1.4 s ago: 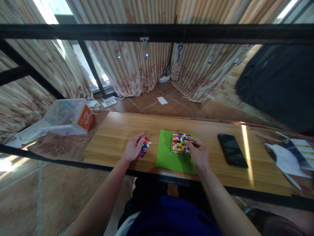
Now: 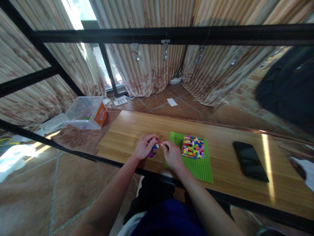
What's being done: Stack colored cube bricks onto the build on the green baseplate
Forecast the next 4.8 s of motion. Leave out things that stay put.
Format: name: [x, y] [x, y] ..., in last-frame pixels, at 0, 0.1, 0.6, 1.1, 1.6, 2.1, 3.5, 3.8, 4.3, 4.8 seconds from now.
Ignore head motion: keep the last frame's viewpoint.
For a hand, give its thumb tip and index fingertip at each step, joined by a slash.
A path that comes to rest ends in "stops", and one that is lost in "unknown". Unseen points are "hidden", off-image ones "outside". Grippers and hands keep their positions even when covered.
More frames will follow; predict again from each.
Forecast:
white cube brick: [161, 145] [161, 145] [158, 144] [183, 149] [200, 147] [199, 147] hidden hidden hidden hidden
orange cube brick: [161, 137] [161, 137] [161, 137] [161, 137] [161, 137] [161, 137] [159, 136] [159, 137] [182, 151] [202, 148]
left hand: [155, 140]/[157, 137] [158, 144]/[159, 140] [158, 145]/[159, 145] [157, 143]/[158, 144] [158, 143]/[157, 144] [157, 143]/[157, 143] [157, 142]/[157, 143] [154, 140]/[155, 140] stops
right hand: [164, 146]/[160, 146] [163, 145]/[159, 146] [161, 144]/[156, 144] [185, 150]/[182, 149] [202, 148]/[198, 147] [200, 147]/[199, 147] [163, 137]/[159, 136] [161, 137]/[158, 139] [184, 152]/[180, 151] [203, 149]/[200, 148]

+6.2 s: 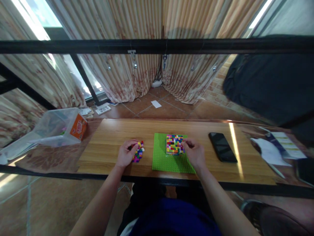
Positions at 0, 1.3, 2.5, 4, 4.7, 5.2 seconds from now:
pink cube brick: hidden hidden [158, 163] [164, 165] [180, 157] [184, 147]
left hand: [138, 145]/[139, 145] [171, 164]/[172, 163] [158, 165]/[159, 164] [163, 166]/[168, 168] [162, 166]/[167, 172] [151, 165]/[153, 166]
right hand: [182, 142]/[182, 141] [190, 153]/[185, 151] [185, 145]/[182, 144] [166, 168]/[160, 164] [181, 159]/[179, 158] [183, 147]/[183, 147]

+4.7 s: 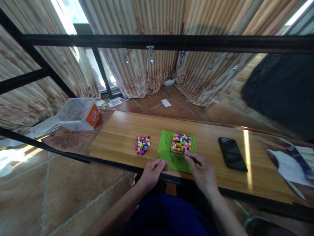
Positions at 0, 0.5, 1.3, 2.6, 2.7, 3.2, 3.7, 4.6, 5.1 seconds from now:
pink cube brick: [184, 155] [190, 147] [190, 148] hidden hidden hidden hidden hidden hidden
green cube brick: hidden hidden hidden [173, 155] [174, 156] [185, 151] [186, 147] hidden hidden
left hand: [165, 161]/[169, 167] [155, 159]/[157, 160] [149, 156]/[151, 157] [171, 157]/[173, 156] [174, 158]/[175, 156] [177, 160]/[179, 154] [188, 163]/[187, 146] stops
right hand: [186, 157]/[183, 156] [189, 146]/[189, 147] [189, 147]/[190, 147] [177, 159]/[174, 155] [177, 159]/[174, 156] [187, 154]/[185, 153] [189, 145]/[188, 145] [189, 142]/[189, 141] [194, 142]/[190, 143]

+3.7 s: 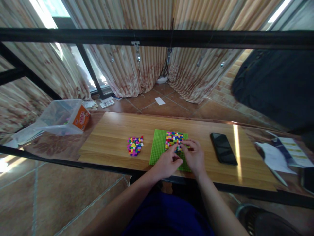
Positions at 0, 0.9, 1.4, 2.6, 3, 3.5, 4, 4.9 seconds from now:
left hand: [181, 161]/[180, 145] [182, 161]/[182, 145] [182, 161]/[181, 145] [136, 150]/[137, 144] [135, 147]/[137, 146] [137, 148]/[138, 143] [139, 147]/[142, 142] [168, 142]/[173, 140]
right hand: [182, 144]/[181, 144] [182, 140]/[182, 140] [187, 141]/[183, 141] [190, 150]/[189, 150] [194, 152]/[194, 151] [198, 155]/[197, 153] [196, 155]/[195, 154] [195, 154]/[192, 153]

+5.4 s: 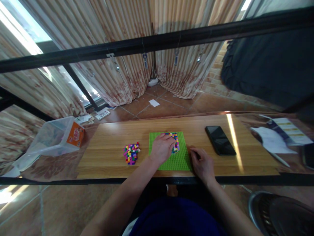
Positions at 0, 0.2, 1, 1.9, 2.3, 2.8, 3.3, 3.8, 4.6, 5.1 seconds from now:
small cube brick: hidden hidden hidden hidden hidden hidden [154, 144] [169, 142] [170, 142] hidden
left hand: [175, 144]/[175, 147] [175, 143]/[175, 145] [175, 150]/[175, 145] [136, 152]/[137, 150] [139, 150]/[141, 149] [143, 152]/[145, 152] [152, 146]/[155, 144] [169, 143]/[171, 143] [169, 144]/[170, 140] [169, 140]/[170, 139]

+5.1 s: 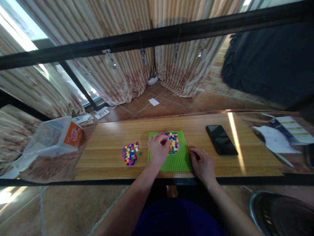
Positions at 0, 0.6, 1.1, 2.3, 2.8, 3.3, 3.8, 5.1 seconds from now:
dark green cube brick: [140, 153] [140, 153] hidden [170, 143] hidden hidden hidden hidden
white cube brick: [137, 149] [137, 149] [137, 149] [137, 149] [137, 149] [137, 149] hidden [151, 147]
left hand: [169, 140]/[170, 139] [165, 143]/[167, 142] [140, 156]/[143, 155] [169, 143]/[171, 143] [169, 144]/[171, 145] [172, 149]/[173, 145] [145, 153]/[146, 148] [151, 149]/[153, 148]

